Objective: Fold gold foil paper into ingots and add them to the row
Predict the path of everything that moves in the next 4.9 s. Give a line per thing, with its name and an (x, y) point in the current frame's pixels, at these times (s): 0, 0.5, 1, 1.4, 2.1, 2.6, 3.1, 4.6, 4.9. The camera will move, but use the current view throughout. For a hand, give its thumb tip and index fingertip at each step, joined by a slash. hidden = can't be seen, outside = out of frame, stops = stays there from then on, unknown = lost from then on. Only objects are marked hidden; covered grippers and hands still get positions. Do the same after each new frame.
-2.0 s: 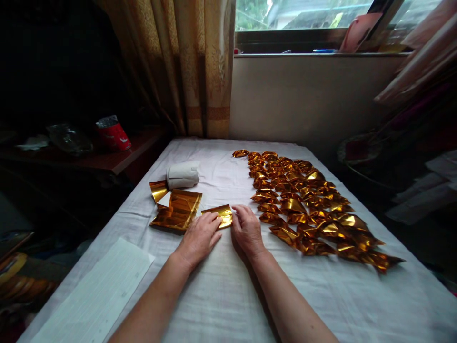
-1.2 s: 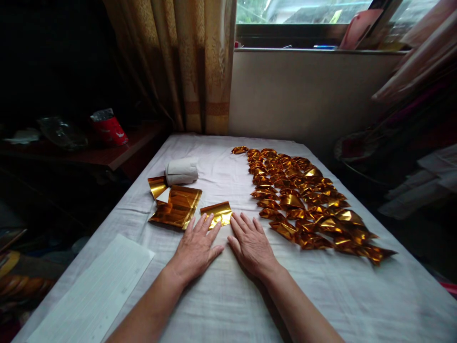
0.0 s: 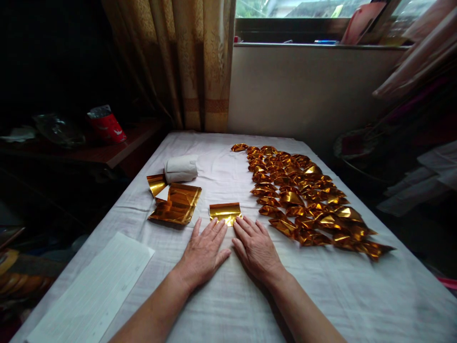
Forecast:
left hand: (230, 250)/(230, 226) (217, 236)/(219, 227) (215, 232)/(219, 222) (217, 231)/(220, 222) (218, 231)/(221, 222) (218, 228)/(221, 224) (217, 225)/(217, 224) (224, 245)/(224, 227) (221, 244)/(221, 224)
right hand: (235, 238)/(231, 222) (239, 234)/(233, 223) (240, 232)/(234, 225) (238, 231)/(231, 223) (233, 228)/(231, 224) (234, 226)/(232, 225) (236, 224)/(235, 226) (238, 219)/(238, 222) (240, 221)/(235, 216)

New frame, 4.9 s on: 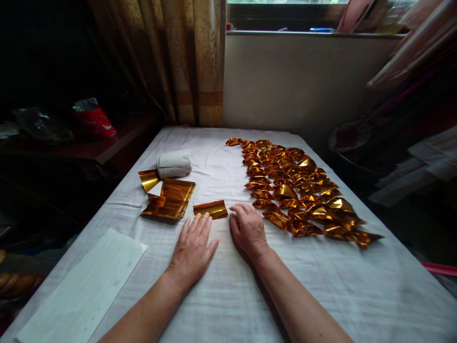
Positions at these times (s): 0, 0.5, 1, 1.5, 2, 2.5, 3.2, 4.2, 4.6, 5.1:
left hand: (214, 238)/(214, 218) (215, 238)/(212, 218) (214, 238)/(205, 218) (216, 238)/(208, 218) (215, 238)/(209, 218) (214, 238)/(209, 217) (214, 238)/(210, 218) (214, 239)/(209, 218) (213, 238)/(209, 218) (205, 227)/(193, 202)
right hand: (233, 215)/(229, 211) (221, 228)/(217, 215) (221, 228)/(219, 214) (219, 230)/(215, 215) (231, 219)/(234, 204) (230, 217)/(233, 203) (229, 217)/(232, 203) (234, 216)/(231, 213) (234, 217)/(231, 214) (233, 216)/(234, 204)

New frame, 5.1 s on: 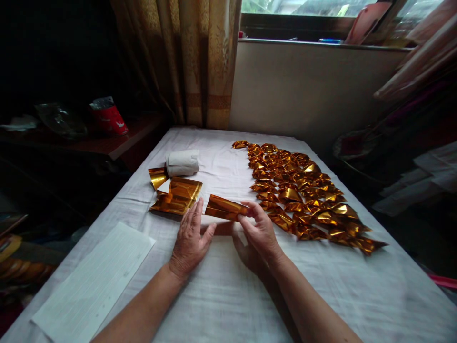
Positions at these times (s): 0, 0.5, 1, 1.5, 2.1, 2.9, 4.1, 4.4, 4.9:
gold foil paper sheet with white back: (225, 209) (223, 218) (221, 223) (220, 232) (232, 211) (224, 218) stops
left hand: (213, 224)/(203, 200) (210, 223)/(202, 199) (207, 219)/(201, 202) (208, 221)/(207, 201) (230, 240)/(231, 220) (208, 226)/(218, 219) (216, 234)/(218, 235) (216, 230)/(212, 232) (229, 239)/(234, 233)
right hand: (240, 215)/(241, 204) (238, 216)/(238, 204) (235, 222)/(232, 210) (232, 228)/(223, 213) (230, 217)/(229, 209) (239, 218)/(235, 198) (238, 232)/(233, 231) (242, 226)/(240, 230) (243, 225)/(241, 214)

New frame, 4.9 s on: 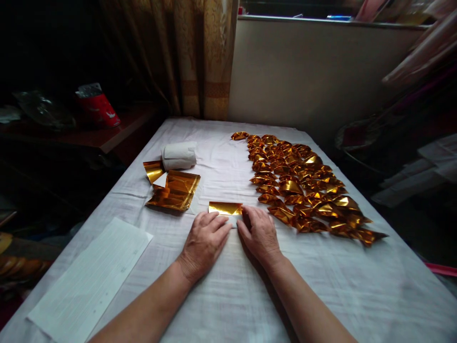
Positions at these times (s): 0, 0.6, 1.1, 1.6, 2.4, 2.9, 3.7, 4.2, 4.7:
gold foil paper sheet with white back: (226, 213) (226, 211) (225, 213) (226, 212) (226, 215) (228, 217) (235, 227) (234, 228) (231, 228)
left hand: (228, 233)/(233, 227) (231, 242)/(236, 227) (216, 241)/(222, 229) (212, 244)/(221, 229) (212, 226)/(212, 213) (215, 227)/(218, 222) (215, 226)/(221, 213) (227, 249)/(232, 228) (224, 244)/(230, 235)
right hand: (242, 219)/(241, 207) (235, 228)/(228, 220) (234, 243)/(235, 218) (225, 247)/(223, 222) (243, 235)/(239, 218) (247, 231)/(242, 214) (251, 219)/(245, 219) (249, 235)/(244, 214) (243, 239)/(237, 234)

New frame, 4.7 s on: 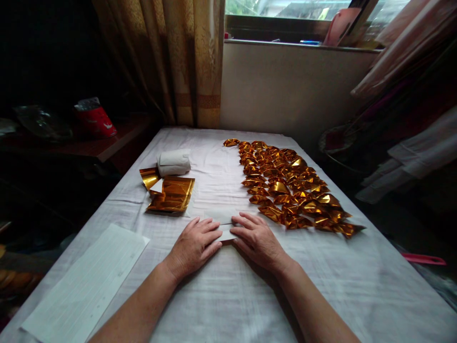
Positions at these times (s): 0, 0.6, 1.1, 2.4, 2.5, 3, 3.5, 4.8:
gold foil paper sheet with white back: (225, 229) (221, 224) (223, 223) (221, 223) (220, 223) (221, 221) (221, 222) (220, 219)
left hand: (219, 244)/(224, 236) (209, 227)/(218, 218) (215, 233)/(221, 229) (210, 246)/(213, 237) (207, 248)/(211, 237) (208, 246)/(212, 237) (211, 235)/(213, 229) (212, 224)/(210, 227)
right hand: (236, 238)/(230, 234) (231, 220)/(234, 225) (233, 220)/(234, 218) (232, 245)/(231, 221) (233, 245)/(231, 221) (235, 238)/(233, 218) (222, 232)/(216, 227) (223, 223)/(220, 223)

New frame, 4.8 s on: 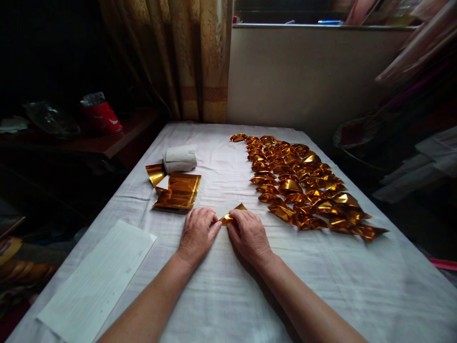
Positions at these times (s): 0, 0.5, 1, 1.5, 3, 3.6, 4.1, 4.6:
left hand: (219, 222)/(217, 225) (217, 220)/(217, 222) (213, 220)/(217, 221) (227, 228)/(227, 225) (223, 222)/(226, 219) (228, 237)/(231, 221) (228, 241)/(233, 225) (228, 239)/(232, 225)
right hand: (230, 222)/(228, 222) (225, 222)/(226, 224) (232, 222)/(229, 224) (245, 220)/(237, 217) (240, 220)/(237, 221) (238, 215)/(238, 218) (235, 217)/(239, 218) (242, 212)/(240, 216)

